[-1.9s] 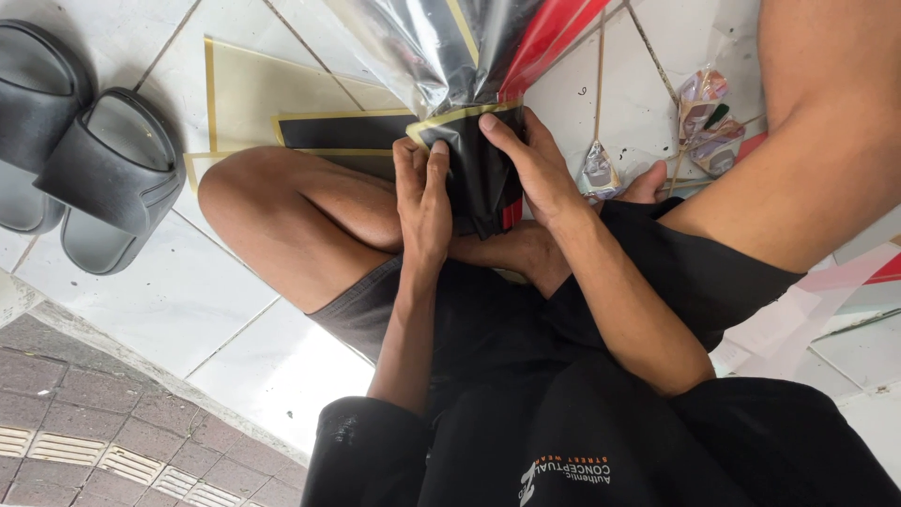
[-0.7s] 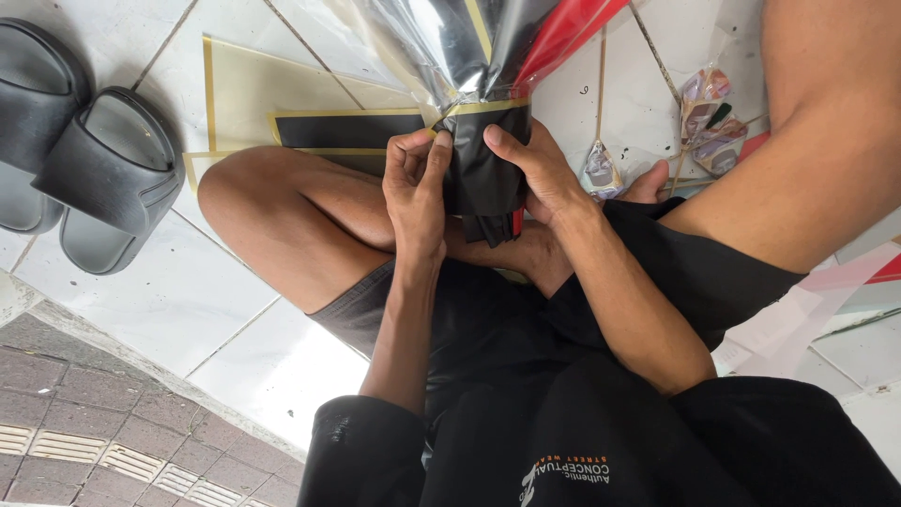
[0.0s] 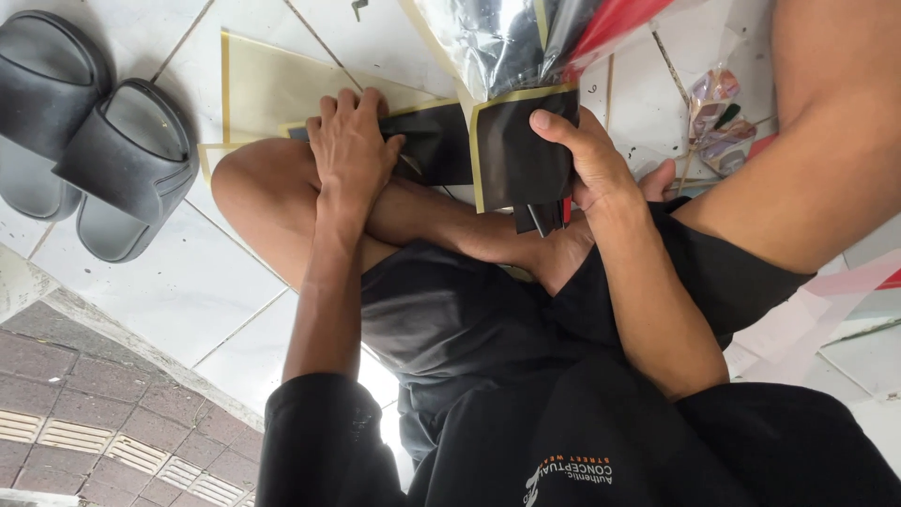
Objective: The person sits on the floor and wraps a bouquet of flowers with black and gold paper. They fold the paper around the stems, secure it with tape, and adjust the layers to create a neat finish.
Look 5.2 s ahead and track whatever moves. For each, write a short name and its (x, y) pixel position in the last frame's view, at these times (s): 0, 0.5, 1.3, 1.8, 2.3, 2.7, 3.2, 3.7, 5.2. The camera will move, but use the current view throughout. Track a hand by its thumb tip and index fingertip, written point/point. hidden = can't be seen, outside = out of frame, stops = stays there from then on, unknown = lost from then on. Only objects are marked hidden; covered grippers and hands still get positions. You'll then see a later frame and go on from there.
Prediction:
bouquet wrapped in black, red and clear film: (518, 42) (524, 42) (522, 39) (509, 30) (511, 27) (479, 36) (478, 20) (467, 11) (448, 20)
black paper strip with gold border: (486, 148) (474, 141) (500, 177) (559, 150) (557, 151) (535, 146) (511, 111) (502, 88) (494, 90)
left hand: (403, 143)/(383, 111) (367, 120)/(350, 107) (512, 172)/(529, 156) (590, 111)/(599, 111) (576, 109)/(591, 90) (567, 69)/(569, 61) (560, 202)/(505, 183) (490, 191)/(478, 174) (486, 186)/(496, 160)
right hand: (534, 117)/(521, 109) (539, 116)/(533, 103) (519, 109)/(528, 84) (535, 108)/(549, 81) (543, 112)/(558, 75) (557, 138)/(536, 111) (554, 123)/(552, 118) (553, 117)/(549, 121) (527, 114)/(508, 110)

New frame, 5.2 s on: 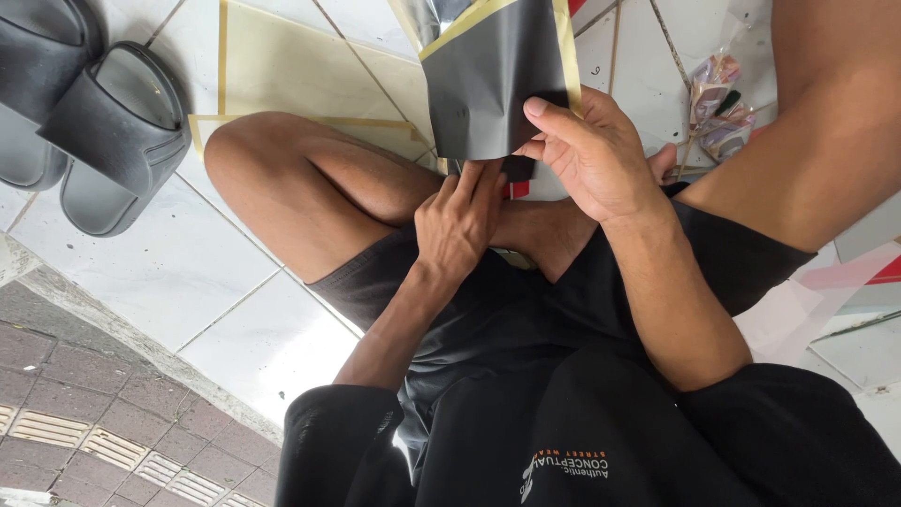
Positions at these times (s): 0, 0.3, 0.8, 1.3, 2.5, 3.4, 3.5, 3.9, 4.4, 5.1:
bouquet wrapped in black, red and clear film: (450, 11) (439, 10) (451, 10) (479, 27) (481, 20) (474, 35) (474, 38) (473, 42) (470, 39) (493, 17)
black paper strip with gold border: (496, 82) (489, 86) (464, 107) (518, 145) (502, 113) (471, 119) (471, 121) (469, 126) (469, 129) (493, 127)
left hand: (485, 180)/(495, 154) (513, 179)/(481, 163) (506, 187)/(478, 197) (489, 198)/(476, 203) (502, 187)/(480, 151) (494, 220)/(481, 181) (488, 214)/(473, 175) (476, 214)/(457, 176) (474, 140)/(405, 94) (502, 123)/(477, 96)
right hand: (529, 104)/(510, 100) (515, 116)/(500, 112) (468, 147)/(462, 154) (557, 203)/(549, 189) (566, 123)/(579, 127) (502, 136)/(519, 106) (504, 133)/(515, 108) (517, 108)/(510, 100) (510, 93)/(496, 99) (530, 75)/(492, 91)

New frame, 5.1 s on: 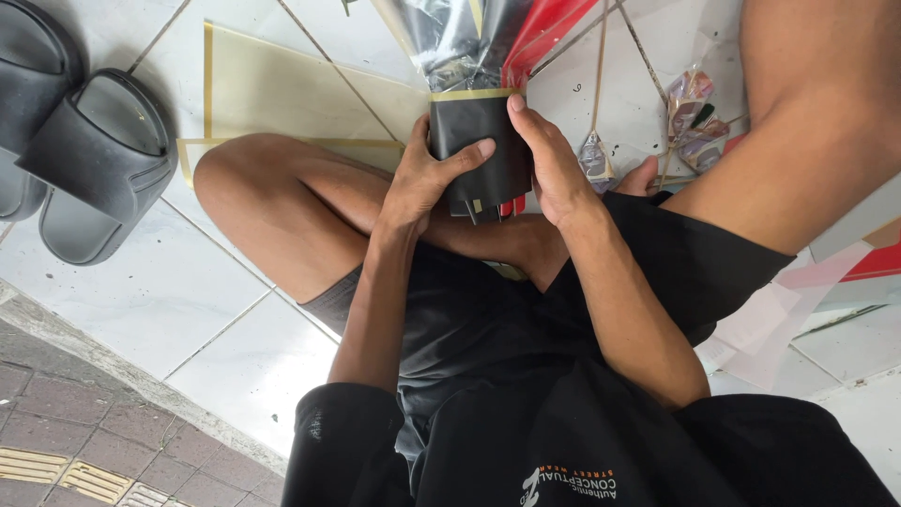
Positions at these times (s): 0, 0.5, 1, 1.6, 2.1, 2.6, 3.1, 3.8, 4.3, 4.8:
bouquet wrapped in black, red and clear film: (476, 42) (505, 37) (535, 40) stops
black paper strip with gold border: (479, 145) (505, 154) (535, 160) (531, 165) (520, 159) (552, 165) (253, 206) (52, 137) (331, 89) (315, 49)
gold paper sheet with gray back: hidden hidden hidden hidden hidden hidden (867, 234) (867, 234) (867, 234) outside
left hand: (488, 141)/(462, 114) (449, 112)/(473, 123) (507, 146)/(513, 137) (499, 144)/(503, 136) (459, 120)/(466, 106) (544, 221)/(504, 141) (214, 245)/(172, 194) outside (414, 208)/(432, 136) (436, 220)/(412, 114)
right hand: (513, 96)/(477, 109) (501, 110)/(507, 111) (543, 110)/(551, 117) (534, 118)/(545, 130) (537, 110)/(546, 117) (584, 149)/(606, 132) (578, 188)/(585, 162) (387, 167)/(381, 146) (872, 227)/(858, 232) outside

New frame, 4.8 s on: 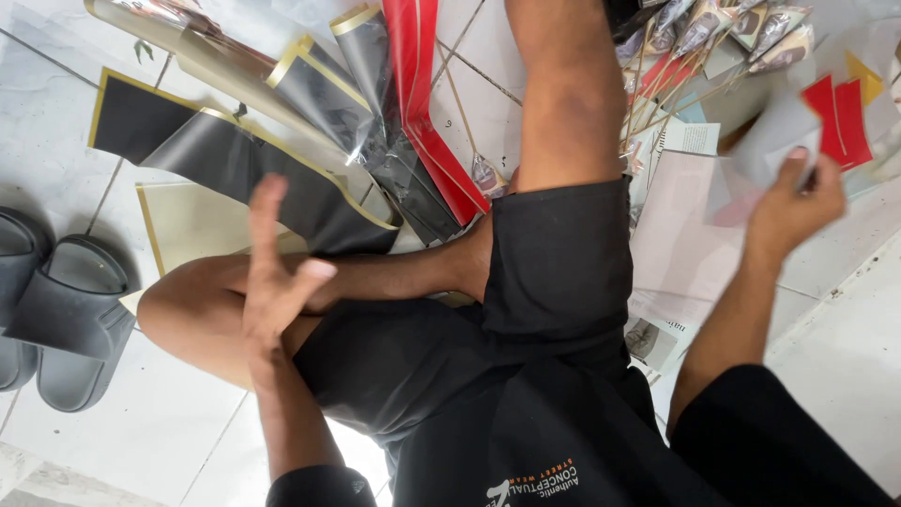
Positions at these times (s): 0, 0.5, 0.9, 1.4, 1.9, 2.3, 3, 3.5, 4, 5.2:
bouquet wrapped in black, red and clear film: (380, 106) (380, 106) (380, 106) (380, 106) (380, 106) (380, 106) (336, 92) (346, 87) (353, 94) (346, 98)
black paper strip with gold border: (239, 158) (239, 158) (239, 158) (239, 158) (195, 215) (159, 230) stops
gold paper sheet with gray back: (781, 138) (565, 194) (442, 162) (513, 165) (490, 124) (484, 227) (431, 193) (420, 186) stops
left hand: (333, 264)/(287, 190) (575, 284)/(536, 220) (412, 249)/(412, 205) (422, 271)/(413, 228) (296, 213)/(260, 192) (339, 193)/(331, 185) (358, 171)/(354, 177) (359, 186)/(355, 177) (360, 181)/(352, 171) (332, 191)/(338, 189)
right hand: (798, 152)/(792, 161) (650, 234)/(589, 208) (524, 208)/(529, 146) (560, 185)/(579, 161) (516, 46)/outside (425, 229)/(414, 215) (401, 165)/(413, 158) (390, 152)/(398, 146) (397, 150)/(406, 146) (395, 153)/(411, 140)

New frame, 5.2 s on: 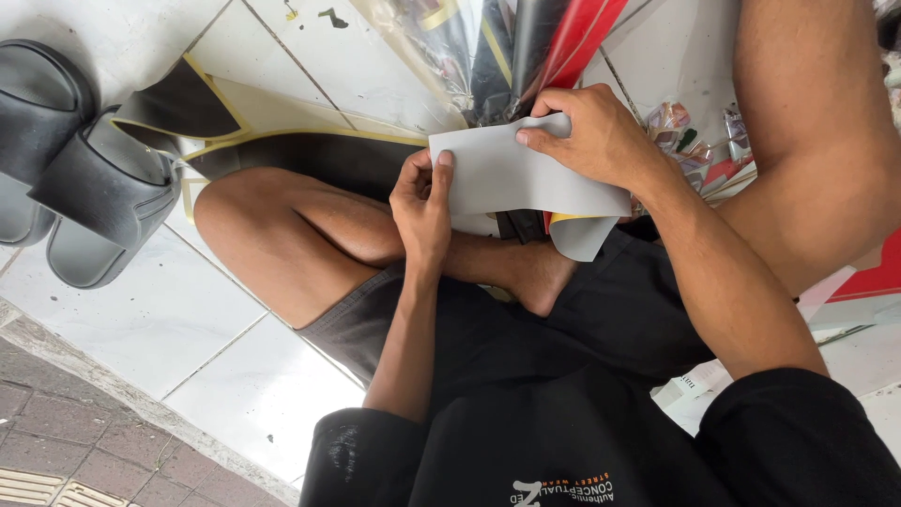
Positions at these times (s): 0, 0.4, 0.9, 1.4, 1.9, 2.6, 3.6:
bouquet wrapped in black, red and clear film: (507, 63) (507, 63) (503, 66) (495, 77) (500, 78) (502, 81) (510, 80)
gold paper sheet with gray back: (524, 175) (529, 175) (530, 179) (551, 216) (545, 216) (548, 212) (551, 211)
left hand: (441, 156)/(443, 154) (451, 145)/(450, 146) (456, 152)/(446, 135) (461, 155)/(460, 147) (477, 144)/(471, 146) (464, 145)/(460, 156) (482, 149)/(482, 155)
right hand: (520, 136)/(539, 127) (520, 138)/(552, 133) (524, 142)/(554, 140) (545, 185)/(545, 179) (542, 182)/(544, 177) (535, 181)/(544, 178) (534, 179)/(542, 176)

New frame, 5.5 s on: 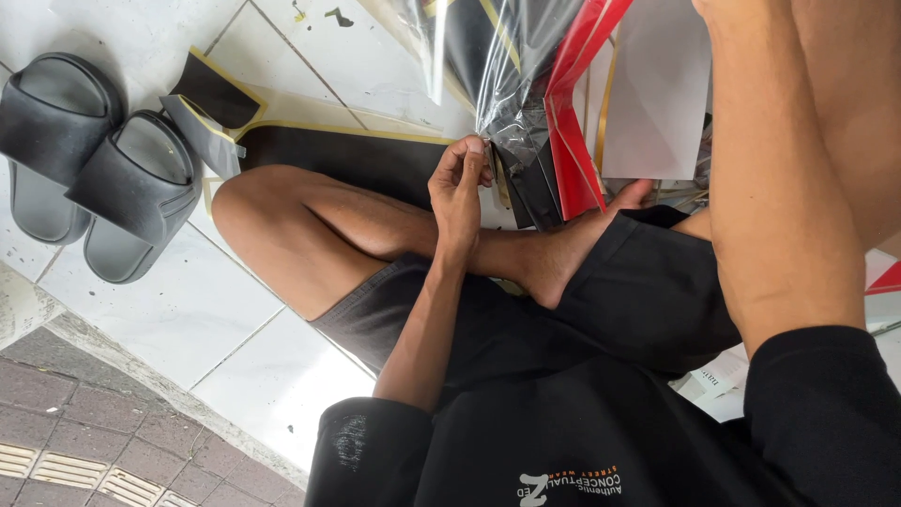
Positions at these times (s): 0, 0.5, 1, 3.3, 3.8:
bouquet wrapped in black, red and clear film: (518, 82) (527, 87) (545, 94) (558, 69) (559, 66)
left hand: (476, 145)/(485, 144) (491, 134)/(489, 138) (509, 132)/(501, 140) (524, 118)/(517, 134) (516, 123)/(515, 123)

